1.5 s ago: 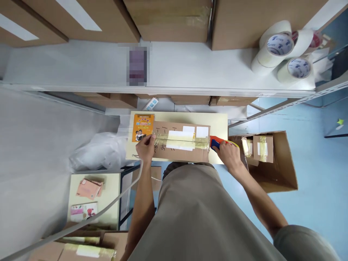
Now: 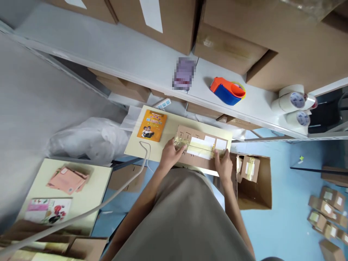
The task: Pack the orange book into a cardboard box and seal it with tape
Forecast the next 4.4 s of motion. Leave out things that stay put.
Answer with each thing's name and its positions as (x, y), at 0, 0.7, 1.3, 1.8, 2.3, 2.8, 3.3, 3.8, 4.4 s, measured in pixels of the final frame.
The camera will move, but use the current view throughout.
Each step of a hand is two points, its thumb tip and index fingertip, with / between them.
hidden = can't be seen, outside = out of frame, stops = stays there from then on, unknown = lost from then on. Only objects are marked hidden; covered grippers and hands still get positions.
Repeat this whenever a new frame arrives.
small cardboard box with white labels: (200, 148) (205, 142) (195, 147) (198, 142) (200, 141) (201, 141) (201, 142) (198, 144) (202, 144)
left hand: (184, 144)/(178, 138) (178, 148)/(176, 149) (172, 137)/(175, 133) (169, 145)/(172, 138) (170, 150)/(168, 133) (194, 143)/(193, 139) (186, 159)/(184, 160) (178, 157)/(176, 142) (155, 138)/(155, 130)
right hand: (217, 149)/(228, 148) (226, 163)/(225, 160) (218, 147)/(215, 149) (222, 158)/(220, 153) (234, 156)/(231, 153) (213, 148)/(209, 144) (219, 134)/(215, 129) (216, 134)/(215, 132) (176, 129)/(176, 126)

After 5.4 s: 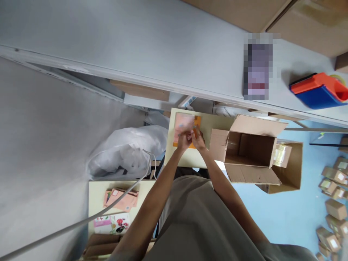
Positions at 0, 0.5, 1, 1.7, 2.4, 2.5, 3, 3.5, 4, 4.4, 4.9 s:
small cardboard box with white labels: (250, 150) (250, 150) (250, 150) (250, 150) (237, 149) (236, 149) (242, 150) (245, 150) (248, 150) (251, 151) (254, 148)
orange book: (190, 131) (190, 131) (186, 139) (284, 167) (286, 142) (269, 146) (279, 155) (252, 152) (247, 145) (257, 147) (257, 147)
pink packet: (184, 127) (184, 126) (181, 131) (259, 152) (270, 143) (254, 147) (270, 157) (244, 154) (237, 151) (241, 146) (241, 146)
left hand: (191, 136)/(192, 137) (179, 129)/(178, 130) (185, 136)/(178, 136) (283, 162)/(261, 152) (249, 171)/(243, 154) (246, 172)/(240, 156) (236, 170)/(232, 156) (232, 170)/(232, 154) (233, 165)/(233, 151) (234, 154)/(221, 141) (243, 158)/(237, 143)
right hand: (192, 131)/(195, 128) (188, 135)/(190, 132) (182, 136)/(189, 128) (306, 176)/(290, 153) (294, 153)/(287, 145) (278, 155)/(270, 149) (291, 161)/(283, 153) (260, 154)/(252, 148) (254, 152)/(247, 146) (277, 156)/(276, 147) (283, 154)/(268, 150)

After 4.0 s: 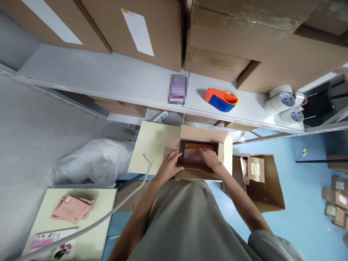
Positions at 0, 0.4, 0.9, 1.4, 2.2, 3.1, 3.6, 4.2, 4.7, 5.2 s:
small cardboard box with white labels: (200, 154) (198, 153) (202, 151) (203, 152) (186, 151) (151, 147) (151, 147) (151, 147) (155, 153) (171, 151)
orange and blue tape dispenser: (221, 99) (221, 99) (221, 99) (221, 99) (221, 99) (210, 107) (172, 142) (153, 158) (161, 160) (147, 153)
left hand: (183, 166)/(182, 154) (174, 152)/(168, 143) (190, 159)/(186, 146) (185, 149)/(186, 147) (168, 148)/(169, 145) (165, 132)/(168, 125) (123, 149)/(123, 138) (117, 150)/(127, 154) (142, 146)/(147, 148) (164, 145)/(165, 149)
right hand: (202, 154)/(199, 151) (222, 157)/(223, 150) (225, 155)/(219, 154) (225, 154)/(228, 145) (205, 152)/(204, 148) (205, 114)/(214, 105) (174, 151)/(170, 141) (147, 168)/(159, 154) (150, 165)/(170, 164) (141, 154)/(157, 155)

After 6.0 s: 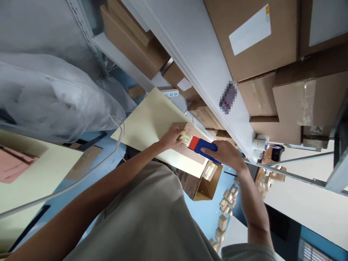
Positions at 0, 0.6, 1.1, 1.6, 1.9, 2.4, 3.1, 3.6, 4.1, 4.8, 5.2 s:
small cardboard box with white labels: (185, 142) (189, 144) (190, 147) (189, 144) (189, 144) (186, 143) (187, 145) (221, 159) (221, 159) (201, 148) (191, 148)
orange and blue tape dispenser: (204, 148) (200, 149) (194, 146) (220, 162) (222, 164) (210, 161) (210, 160) (247, 139) (243, 128) stops
left hand: (182, 140)/(186, 133) (179, 142)/(183, 133) (182, 135)/(177, 132) (181, 133)/(178, 132) (183, 134)/(179, 132) (181, 133)/(178, 131) (182, 135)/(178, 130) (244, 150)/(243, 144) (211, 141)/(207, 134) (186, 137)/(182, 138) (171, 148)/(168, 146)
right hand: (201, 148)/(213, 155) (200, 150)/(205, 154) (199, 148)/(200, 148) (222, 163)/(224, 166) (224, 166)/(226, 170) (212, 162)/(213, 163) (212, 163)/(211, 165) (246, 148)/(247, 143) (240, 142)/(246, 135) (210, 156)/(206, 151) (196, 167)/(195, 163)

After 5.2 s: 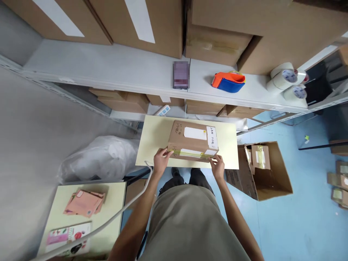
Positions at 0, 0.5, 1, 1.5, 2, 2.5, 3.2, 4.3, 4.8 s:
orange and blue tape dispenser: (228, 82) (228, 82) (228, 82) (226, 83) (228, 119) (230, 160) (227, 171) (227, 156) (229, 158)
left hand: (172, 150)/(171, 150) (170, 154)/(171, 150) (171, 137)/(172, 132) (220, 123)/(224, 116) (219, 150)/(218, 143) (225, 156)/(221, 149) (215, 167)/(215, 168) (197, 152)/(198, 152) (196, 154)/(193, 153)
right hand: (211, 156)/(211, 154) (206, 160)/(206, 154) (234, 119)/(238, 108) (228, 89)/(232, 80) (229, 128)/(230, 119) (232, 168)/(231, 159) (230, 175)/(228, 165) (228, 160)/(231, 153) (228, 162)/(231, 156)

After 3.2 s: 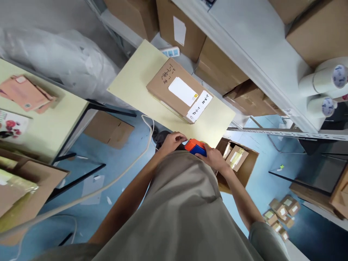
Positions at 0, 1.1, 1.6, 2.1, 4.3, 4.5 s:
small cardboard box with white labels: (179, 91) (179, 91) (179, 91) (184, 94) (166, 93) (165, 92)
orange and blue tape dispenser: (196, 148) (206, 138) (207, 140) (207, 140) (171, 123) (189, 127)
left hand: (187, 137)/(186, 139) (178, 116)/(179, 118) (176, 117)/(174, 116) (191, 112)/(189, 112) (187, 103)/(180, 84) (187, 106)/(179, 83)
right hand: (196, 153)/(201, 144) (204, 142)/(211, 137) (203, 143)/(210, 141) (202, 142)/(206, 141) (162, 133)/(161, 128) (191, 132)/(189, 127)

